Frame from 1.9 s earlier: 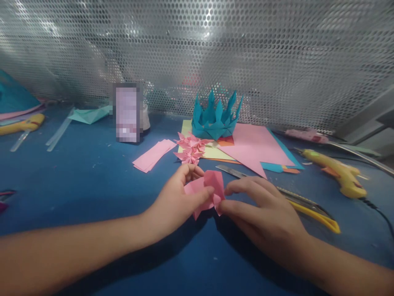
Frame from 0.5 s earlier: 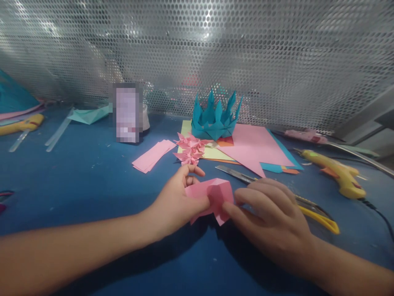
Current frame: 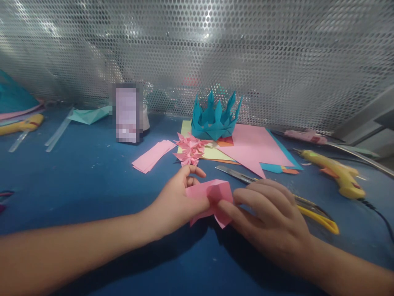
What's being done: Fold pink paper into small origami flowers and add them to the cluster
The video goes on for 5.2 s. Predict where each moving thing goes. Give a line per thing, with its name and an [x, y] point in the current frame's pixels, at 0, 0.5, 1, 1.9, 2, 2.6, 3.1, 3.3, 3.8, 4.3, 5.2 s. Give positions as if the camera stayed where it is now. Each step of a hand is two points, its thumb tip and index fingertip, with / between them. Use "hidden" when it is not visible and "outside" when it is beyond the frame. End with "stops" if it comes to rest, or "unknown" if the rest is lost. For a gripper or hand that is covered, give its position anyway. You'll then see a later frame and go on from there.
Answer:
partly folded pink origami paper: [211, 200] [211, 197] [208, 198] [211, 201] [211, 203] [209, 200] [226, 221] [227, 221] [226, 220] [229, 212] [238, 207]
left hand: [215, 199]/[203, 177] [215, 196]/[201, 174] [212, 201]/[201, 176] [226, 199]/[213, 183] [225, 195]/[215, 187] [215, 185]/[210, 185] [228, 204]/[218, 199] [225, 198]/[216, 202] [225, 198]/[213, 202] [226, 192]/[220, 197] [233, 210]/[233, 194]
right hand: [236, 204]/[222, 209] [241, 194]/[229, 181] [224, 197]/[227, 209] [226, 197]/[234, 212] [226, 197]/[234, 213] [226, 197]/[233, 213] [229, 194]/[232, 204] [227, 195]/[229, 201] [233, 192]/[242, 205] [236, 186]/[240, 200] [236, 181]/[236, 189]

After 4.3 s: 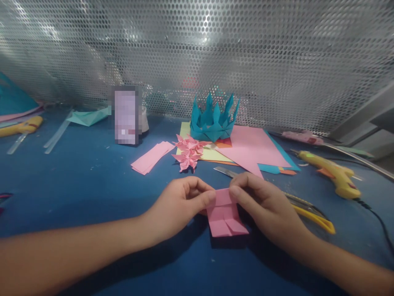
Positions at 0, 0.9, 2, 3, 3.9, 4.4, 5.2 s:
partly folded pink origami paper: [224, 213] [233, 208] [219, 201] [223, 213] [228, 220] [228, 221] [225, 213]
left hand: [222, 194]/[216, 198] [228, 211]/[228, 195] [217, 188]/[211, 196] [223, 190]/[212, 196] [225, 193]/[221, 201] [225, 195]/[218, 203] [220, 186]/[213, 194]
right hand: [231, 187]/[235, 201] [231, 182]/[232, 190] [232, 208]/[224, 197] [243, 189]/[226, 192] [224, 197]/[226, 200] [225, 198]/[225, 201] [219, 210]/[228, 192]

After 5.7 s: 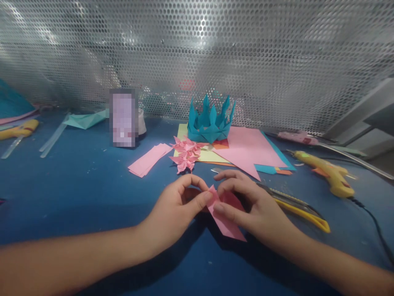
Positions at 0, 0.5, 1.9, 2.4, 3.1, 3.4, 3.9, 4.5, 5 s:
partly folded pink origami paper: [225, 213] [227, 217] [225, 219] [222, 216] [221, 213] [218, 209] [213, 205] [214, 207] [218, 214]
left hand: [215, 193]/[208, 193] [220, 200]/[219, 201] [220, 200]/[211, 205] [212, 187]/[204, 194] [215, 200]/[202, 194] [209, 196]/[210, 194] [210, 195]/[209, 192] [214, 201]/[204, 184] [214, 205]/[216, 204]
right hand: [215, 203]/[219, 199] [218, 202]/[221, 212] [218, 209]/[221, 218] [218, 208]/[218, 212] [222, 209]/[223, 191] [222, 211]/[218, 195] [231, 207]/[220, 201] [223, 196]/[219, 199] [234, 207]/[221, 202]

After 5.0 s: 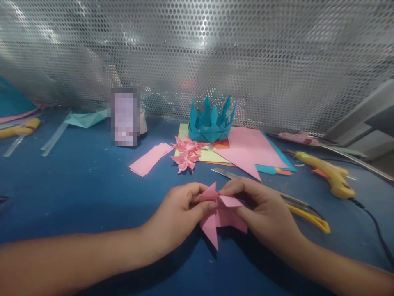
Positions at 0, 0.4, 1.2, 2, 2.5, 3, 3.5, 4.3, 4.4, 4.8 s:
partly folded pink origami paper: [220, 212] [221, 214] [222, 219] [214, 210] [216, 215] [204, 195] stops
left hand: [217, 204]/[218, 203] [217, 208]/[218, 210] [217, 208]/[201, 216] [209, 203]/[199, 209] [215, 210]/[200, 217] [203, 184]/[199, 189] [202, 184]/[200, 188] [200, 185]/[201, 188] [202, 185]/[200, 188] [204, 183]/[201, 187]
right hand: [236, 206]/[224, 200] [236, 207]/[222, 201] [231, 206]/[225, 209] [225, 202]/[216, 200] [229, 206]/[226, 211] [225, 201]/[212, 195] [224, 196]/[218, 188] [222, 204]/[219, 209] [221, 204]/[217, 210] [224, 203]/[217, 211]

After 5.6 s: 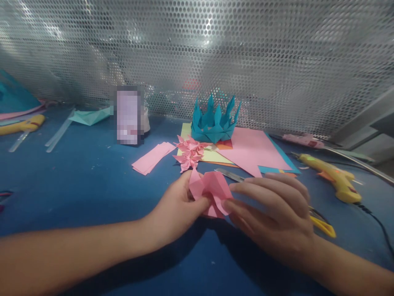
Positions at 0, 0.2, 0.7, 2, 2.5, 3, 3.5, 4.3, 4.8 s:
left hand: [214, 198]/[210, 186] [215, 195]/[211, 188] [214, 195]/[210, 190] [218, 200]/[213, 194] [216, 195]/[213, 195] [221, 199]/[217, 197] [224, 193]/[214, 195] [223, 193]/[226, 195] [224, 189]/[225, 197]
right hand: [233, 200]/[228, 211] [228, 198]/[228, 197] [227, 205]/[227, 209] [228, 206]/[235, 216] [227, 207]/[238, 219] [229, 207]/[235, 218] [231, 207]/[236, 218] [237, 202]/[228, 209] [230, 207]/[228, 211]

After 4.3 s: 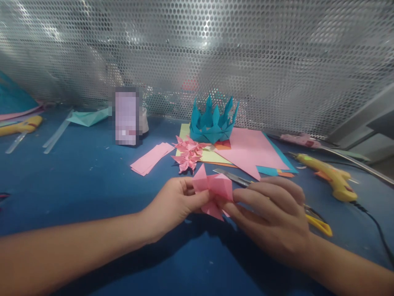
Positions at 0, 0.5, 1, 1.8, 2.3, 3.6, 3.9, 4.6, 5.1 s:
partly folded pink origami paper: [212, 192] [212, 194] [210, 193] [208, 194] [216, 198] [213, 198] [214, 194] [213, 207] [215, 208]
left hand: [219, 192]/[222, 194] [220, 188]/[221, 195] [220, 189]/[220, 191] [217, 190]/[213, 191] [223, 200]/[226, 201] [216, 190]/[208, 188] [220, 198]/[208, 198] [190, 216]/[210, 228] [186, 217]/[201, 229]
right hand: [232, 201]/[224, 208] [226, 205]/[224, 210] [230, 200]/[227, 207] [223, 198]/[217, 196] [222, 199]/[227, 215] [225, 196]/[238, 216] [228, 198]/[229, 208] [232, 219]/[218, 224] [242, 204]/[237, 221]

